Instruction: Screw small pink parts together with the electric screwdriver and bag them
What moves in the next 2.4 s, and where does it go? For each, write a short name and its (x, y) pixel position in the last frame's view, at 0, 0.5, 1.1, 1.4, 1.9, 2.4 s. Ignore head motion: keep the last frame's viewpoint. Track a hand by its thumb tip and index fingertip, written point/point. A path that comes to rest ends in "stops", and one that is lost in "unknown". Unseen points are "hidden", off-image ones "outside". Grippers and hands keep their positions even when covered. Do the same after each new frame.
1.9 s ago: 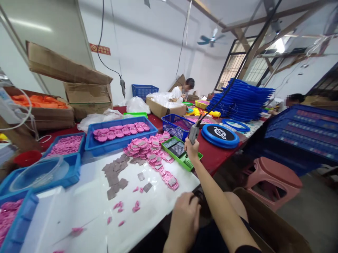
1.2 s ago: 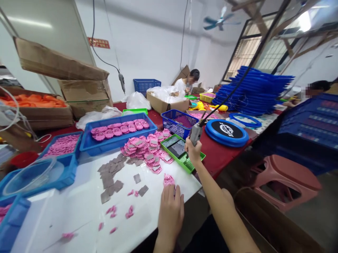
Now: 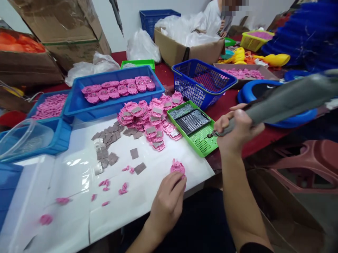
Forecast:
grey electric screwdriver: (275, 105) (205, 146) (232, 129) (243, 123) (244, 105) (240, 103)
pink hinged toy shell: (177, 171) (179, 171) (176, 173) (180, 173) (185, 174) (185, 177)
left hand: (180, 185)/(189, 178) (190, 183)/(188, 179) (186, 184)/(187, 184) (182, 184)/(187, 182) (190, 185)/(189, 172) (190, 186)/(192, 176)
right hand: (233, 109)/(234, 111) (196, 145)/(194, 145) unknown

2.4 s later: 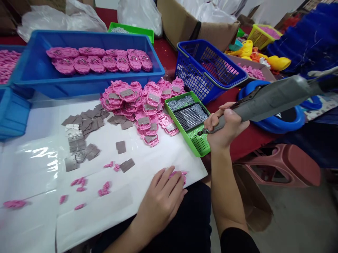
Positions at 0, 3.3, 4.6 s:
grey electric screwdriver: (261, 104) (253, 203) (234, 211)
pink hinged toy shell: (178, 177) (179, 186) (181, 184)
left hand: (183, 187)/(186, 177) (185, 188)/(183, 169) (184, 183)/(182, 169)
right hand: (225, 108)/(222, 109) (259, 201)/(238, 178) (192, 231)/(171, 211)

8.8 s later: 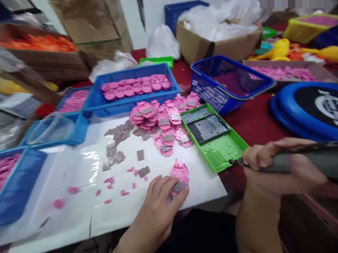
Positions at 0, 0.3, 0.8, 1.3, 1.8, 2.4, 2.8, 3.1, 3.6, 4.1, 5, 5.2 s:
grey electric screwdriver: hidden (311, 149) (281, 130) (278, 131) (248, 197) hidden hidden hidden (334, 130) (281, 125) (300, 238) (292, 233)
pink hinged toy shell: (180, 179) (190, 182) (199, 181) (202, 189) (202, 190) (209, 195) (207, 194) (206, 194) (204, 193) (205, 194) stops
left hand: (164, 198)/(183, 186) (177, 199)/(195, 186) (201, 190)/(208, 185) (202, 191)/(206, 187) (203, 193)/(205, 188) (210, 196)/(206, 196) (221, 198)/(207, 188) (216, 194)/(204, 186) (204, 195)/(206, 190) (205, 197)/(208, 194) (206, 196)/(206, 196) (206, 196)/(206, 196)

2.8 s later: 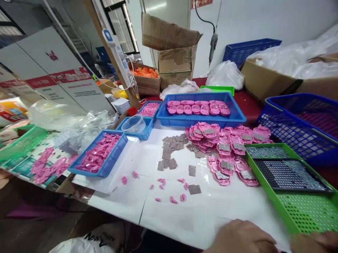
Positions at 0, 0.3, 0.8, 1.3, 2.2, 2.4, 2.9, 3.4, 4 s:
pink hinged toy shell: outside outside outside outside outside outside outside (276, 250) outside
left hand: outside outside/(266, 251) outside outside outside outside outside outside/(270, 248) outside

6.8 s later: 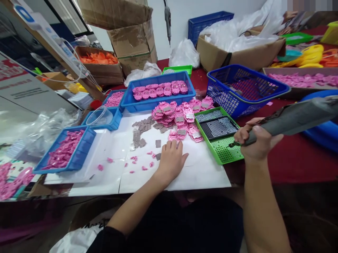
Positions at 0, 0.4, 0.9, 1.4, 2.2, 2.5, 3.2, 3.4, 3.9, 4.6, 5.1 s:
grey electric screwdriver: (288, 122) (285, 124) (324, 134) (268, 169) (278, 150) (296, 123) (271, 123) (294, 133) (293, 180) (296, 188) (279, 176)
pink hinged toy shell: (174, 138) (183, 158) (200, 170) stops
left hand: (184, 153)/(180, 147) (184, 161)/(183, 164) (204, 173)/(206, 171) (208, 177)/(206, 176) (207, 175)/(204, 176) (205, 175)/(203, 174) (205, 174)/(204, 174) (206, 173)/(206, 171) (208, 177)/(209, 173) (206, 172)/(209, 171) (208, 176)/(209, 177)
right hand: (250, 127)/(250, 125) (251, 127)/(251, 127) (266, 132)/(261, 130) (229, 163)/(227, 158) (243, 149)/(237, 145) (258, 123)/(257, 125) (243, 120)/(246, 123) (253, 127)/(253, 128) (237, 168)/(229, 159) (250, 173)/(241, 164) (237, 167)/(230, 162)

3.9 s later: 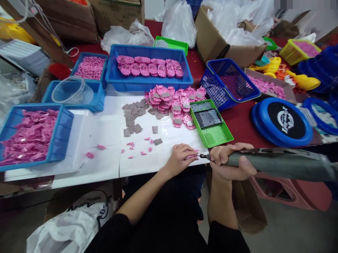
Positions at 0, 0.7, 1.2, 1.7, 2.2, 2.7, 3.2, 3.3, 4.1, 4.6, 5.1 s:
grey electric screwdriver: (272, 163) (269, 166) (262, 160) (257, 160) (243, 147) (226, 140) (221, 143) (219, 144) hidden hidden (257, 148)
pink hinged toy shell: (194, 155) (195, 153) (193, 154) (193, 156) (194, 155) (194, 155) (192, 155) (192, 155) outside hidden hidden
left hand: (198, 157)/(199, 154) (197, 154)/(199, 152) (197, 156)/(197, 157) (198, 159)/(197, 155) (194, 158)/(196, 153) (194, 157)/(196, 154) (194, 158)/(195, 154) (195, 159)/(195, 154) (96, 236)/(92, 251) (92, 216)/(90, 227) (172, 179)/(170, 172)
right hand: (239, 155)/(232, 149) (244, 158)/(237, 151) (236, 154)/(230, 150) (228, 152)/(225, 148) (216, 142)/(217, 140) (205, 145)/(203, 141) (201, 150)/(198, 144) (201, 150)/(199, 144) unknown

